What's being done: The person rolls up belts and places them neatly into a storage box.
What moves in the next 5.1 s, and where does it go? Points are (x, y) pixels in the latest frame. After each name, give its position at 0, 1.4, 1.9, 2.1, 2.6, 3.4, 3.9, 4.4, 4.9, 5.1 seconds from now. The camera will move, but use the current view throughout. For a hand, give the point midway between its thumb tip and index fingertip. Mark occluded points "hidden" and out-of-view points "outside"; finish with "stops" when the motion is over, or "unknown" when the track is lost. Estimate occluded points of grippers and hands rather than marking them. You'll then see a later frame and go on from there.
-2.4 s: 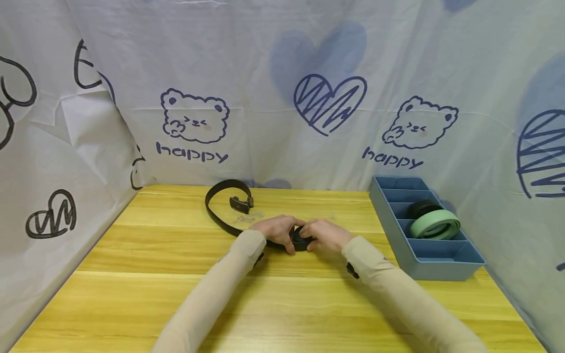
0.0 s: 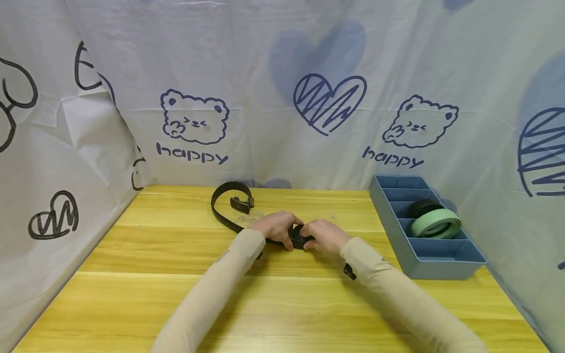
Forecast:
black belt with metal buckle: (238, 229) (242, 230) (241, 228) (241, 228) (244, 230) (243, 228) (245, 231) (299, 235) (303, 234) (305, 233)

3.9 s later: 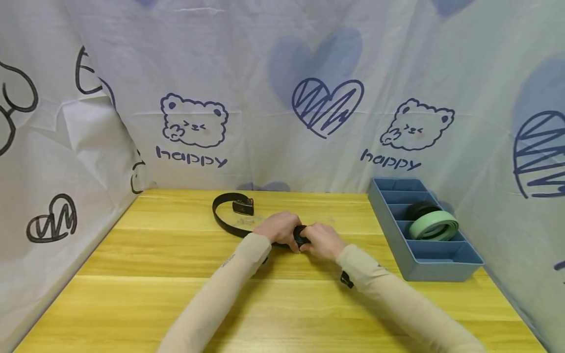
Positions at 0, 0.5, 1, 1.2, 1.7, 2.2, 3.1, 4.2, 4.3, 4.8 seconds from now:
black belt with metal buckle: (245, 233) (298, 237) stops
right hand: (299, 243) (300, 242) (300, 241) (301, 241) (302, 243) (303, 230) stops

